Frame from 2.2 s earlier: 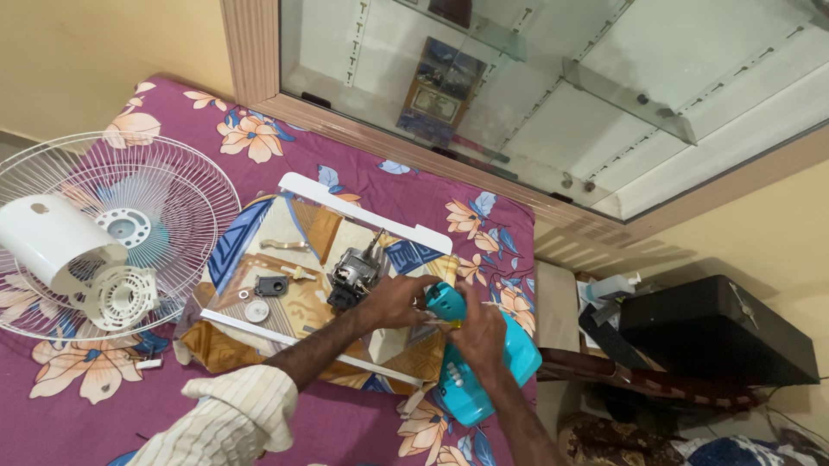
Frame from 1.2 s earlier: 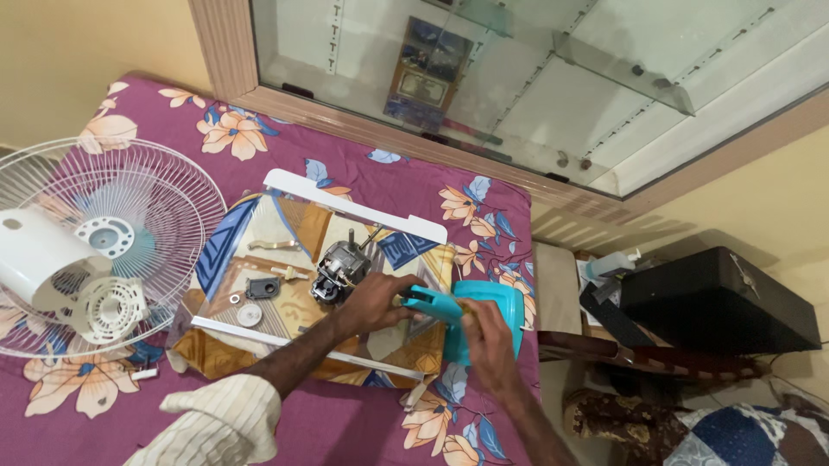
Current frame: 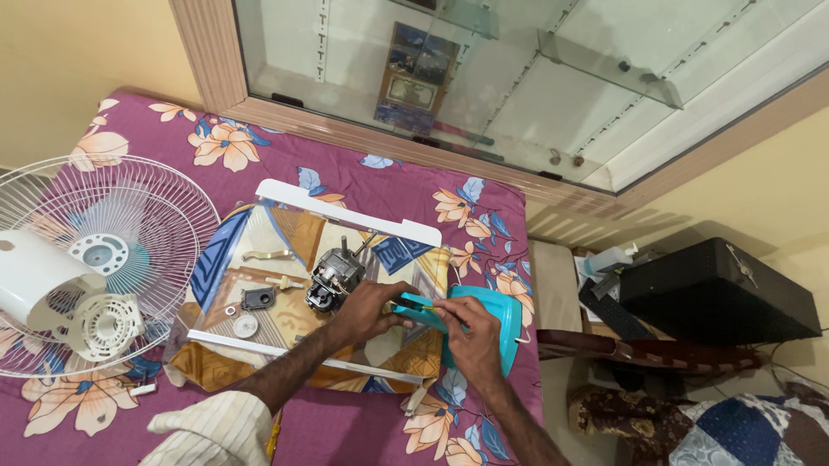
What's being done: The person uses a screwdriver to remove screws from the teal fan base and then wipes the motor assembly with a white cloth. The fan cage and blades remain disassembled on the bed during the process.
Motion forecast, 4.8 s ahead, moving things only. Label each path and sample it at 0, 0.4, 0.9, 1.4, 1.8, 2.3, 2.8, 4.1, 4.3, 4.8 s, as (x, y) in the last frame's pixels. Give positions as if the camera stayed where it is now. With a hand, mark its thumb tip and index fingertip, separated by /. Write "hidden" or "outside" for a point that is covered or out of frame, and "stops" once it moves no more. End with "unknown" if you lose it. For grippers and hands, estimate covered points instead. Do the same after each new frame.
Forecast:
teal fan base: (471, 321) (472, 321) (470, 318) (475, 319) (477, 326) (480, 319) (468, 323) (469, 340) (471, 341) (475, 348)
small yellow screwdriver: (427, 309) (431, 307) (444, 302) (469, 302) (475, 324) (471, 333) (464, 293) (469, 306) (469, 309) (470, 313)
left hand: (413, 326)/(417, 297) (413, 325)/(416, 295) (411, 314)/(416, 278) (400, 286)/(405, 279) (406, 295)/(407, 297) (407, 299)/(410, 297) (396, 298)/(404, 275) (395, 334)/(406, 309) (403, 336)/(413, 311) (406, 334)/(407, 315)
right hand: (440, 310)/(435, 300) (444, 307)/(440, 298) (451, 302)/(450, 288) (453, 318)/(465, 296) (450, 338)/(472, 324) (455, 342)/(467, 324) (449, 324)/(459, 296) (450, 339)/(461, 316) (450, 342)/(463, 321) (449, 348)/(457, 319)

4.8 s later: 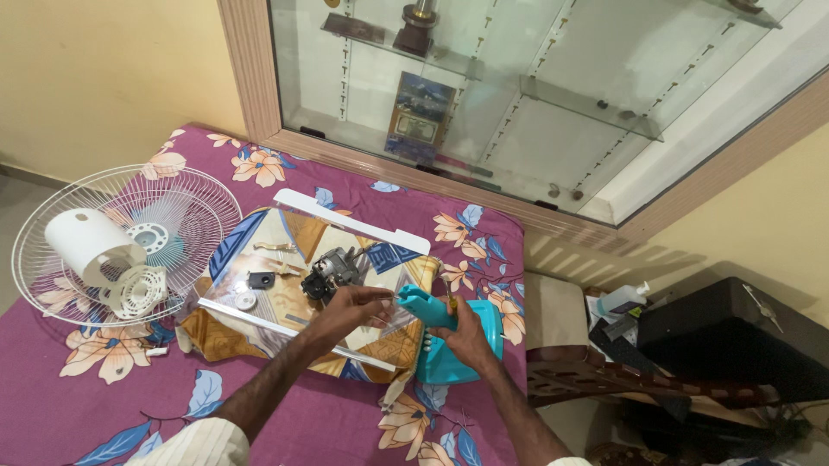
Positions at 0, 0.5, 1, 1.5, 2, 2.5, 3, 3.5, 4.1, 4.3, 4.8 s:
teal fan base: (453, 333) (451, 330) (449, 319) (450, 314) (452, 312) (452, 315) (450, 315) (447, 317) (454, 312) (454, 309) (458, 292)
small yellow screwdriver: (451, 300) (448, 298) (450, 289) (456, 285) (456, 289) (457, 289) (453, 291) (442, 299) (465, 308) stops
left hand: (385, 306)/(391, 294) (379, 294)/(393, 293) (391, 296)/(396, 284) (397, 293)/(404, 280) (402, 295)/(411, 285) (402, 294)/(407, 287) (397, 290)/(404, 286) (402, 310)/(404, 292) (418, 312)/(422, 295) (414, 304)/(422, 290) (411, 309)/(420, 297)
right hand: (429, 331)/(439, 305) (429, 327)/(441, 307) (433, 323)/(445, 300) (435, 319)/(439, 285) (438, 326)/(439, 294) (440, 327)/(446, 299) (432, 324)/(447, 302) (418, 324)/(431, 298) (425, 322)/(454, 303) stops

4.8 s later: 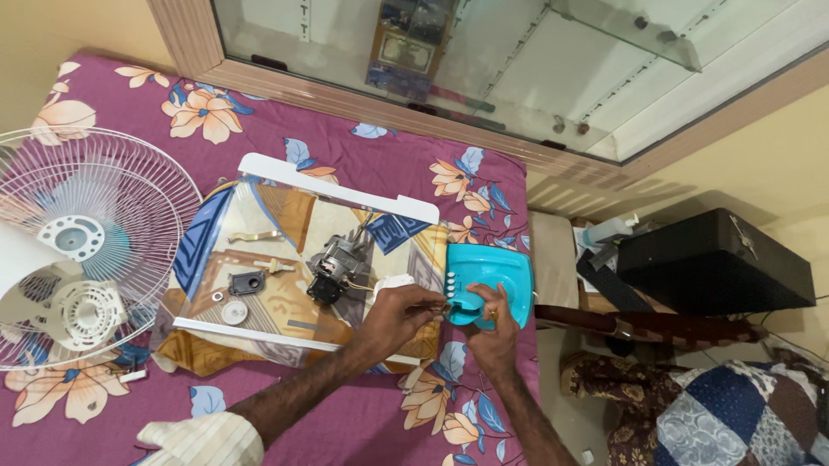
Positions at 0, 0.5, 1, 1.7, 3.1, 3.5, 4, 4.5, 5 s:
small yellow screwdriver: (492, 312) (491, 308) (484, 291) (481, 266) (485, 252) (490, 246) (497, 245) (499, 250) (497, 253)
left hand: (435, 316)/(443, 300) (442, 319)/(448, 303) (451, 309)/(453, 292) (451, 288)/(450, 269) (442, 278)/(452, 254) (447, 281)/(447, 240) (444, 272)/(463, 236) (463, 273)/(470, 240) (464, 283)/(456, 253)
right hand: (455, 316)/(479, 304) (456, 314)/(477, 302) (455, 303)/(471, 276) (446, 289)/(472, 266) (446, 286)/(480, 243) (449, 278)/(467, 248) (453, 276)/(473, 253) (466, 280)/(486, 256) (480, 263)/(496, 269)

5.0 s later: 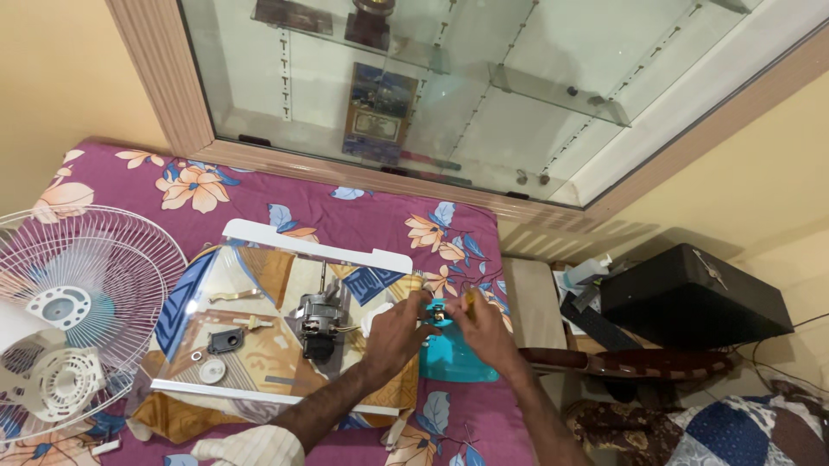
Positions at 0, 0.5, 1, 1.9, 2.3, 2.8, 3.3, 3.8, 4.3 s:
teal fan base: (451, 338) (453, 365) (455, 366) (468, 377) (469, 379) (467, 382) (466, 381) (450, 366) (439, 352)
small yellow screwdriver: (468, 296) (481, 309) (475, 310) (505, 335) (510, 339) (515, 341) (516, 345) (467, 336) (426, 302)
metal fan motor: (320, 325) (320, 325) (320, 325) (320, 325) (320, 325) (320, 325) (349, 330) (340, 341) (333, 334)
white cloth: (376, 318) (376, 318) (376, 318) (376, 318) (376, 318) (376, 318) (408, 354) hidden hidden
left hand: (437, 328)/(426, 299) (445, 333)/(446, 304) (438, 340)/(433, 326) (465, 359)/(469, 351) (464, 364)/(473, 358) (463, 374)/(480, 367) (475, 369)/(480, 351) (433, 349)/(429, 322) (348, 367)/(358, 348)
right hand: (452, 307)/(469, 312) (463, 310)/(471, 320) (456, 324)/(470, 327) (482, 340)/(494, 349) (488, 346)/(501, 353) (486, 350)/(502, 353) (494, 377)/(503, 360) (428, 364)/(462, 339) (410, 349)/(427, 308)

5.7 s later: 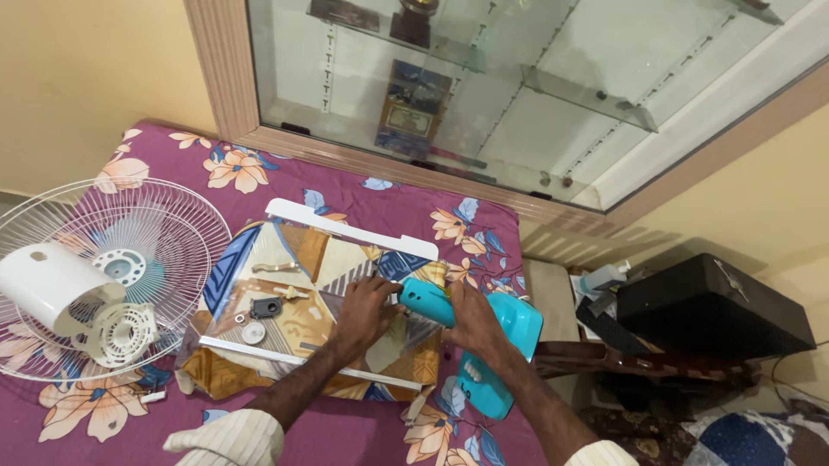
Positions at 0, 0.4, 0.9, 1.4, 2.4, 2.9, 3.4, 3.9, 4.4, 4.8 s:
teal fan base: (482, 334) (488, 340) (491, 340) (488, 349) (467, 338) stops
small yellow screwdriver: (448, 286) (447, 289) (447, 295) (458, 293) (487, 301) (480, 305) (481, 304) (493, 305) (481, 309) (463, 316)
left hand: (401, 310)/(400, 291) (401, 314)/(402, 298) (404, 315)/(402, 299) (414, 311)/(411, 293) (446, 319)/(449, 299) (445, 319)/(446, 303) (449, 319)/(447, 306) (462, 324)/(459, 312) (447, 324)/(450, 310) (423, 323)/(431, 309)
right hand: (443, 331)/(451, 295) (445, 344)/(452, 300) (448, 344)/(455, 302) (452, 349)/(468, 292) (468, 316)/(478, 309) (456, 318)/(463, 310) (457, 320)/(468, 309) (475, 326)/(482, 313) (463, 334)/(475, 314) (434, 338)/(451, 315)

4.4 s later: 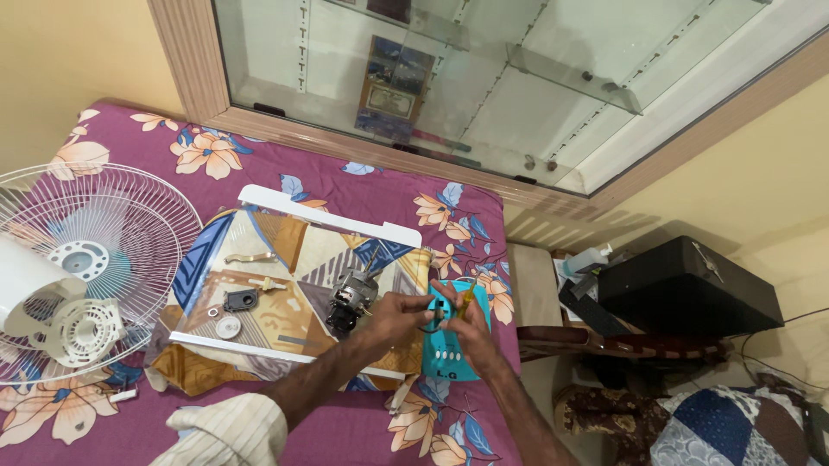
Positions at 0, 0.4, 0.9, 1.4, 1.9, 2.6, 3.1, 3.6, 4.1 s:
small yellow screwdriver: (465, 300) (447, 307) (441, 314) (443, 314) (449, 312) (484, 309) (486, 302) stops
left hand: (430, 315)/(433, 300) (406, 315)/(414, 300) (401, 320)/(410, 305) (406, 322)/(413, 309) (413, 327)/(425, 310) (427, 325)/(432, 297) (435, 321)/(440, 294) (439, 328)/(450, 301) (445, 328)/(449, 292)
right hand: (447, 326)/(458, 305) (417, 331)/(434, 307) (406, 338)/(428, 314) (414, 337)/(434, 318) (421, 334)/(441, 316) (453, 325)/(474, 311) (458, 317)/(476, 308) (468, 316)/(484, 305) (463, 322)/(481, 308)

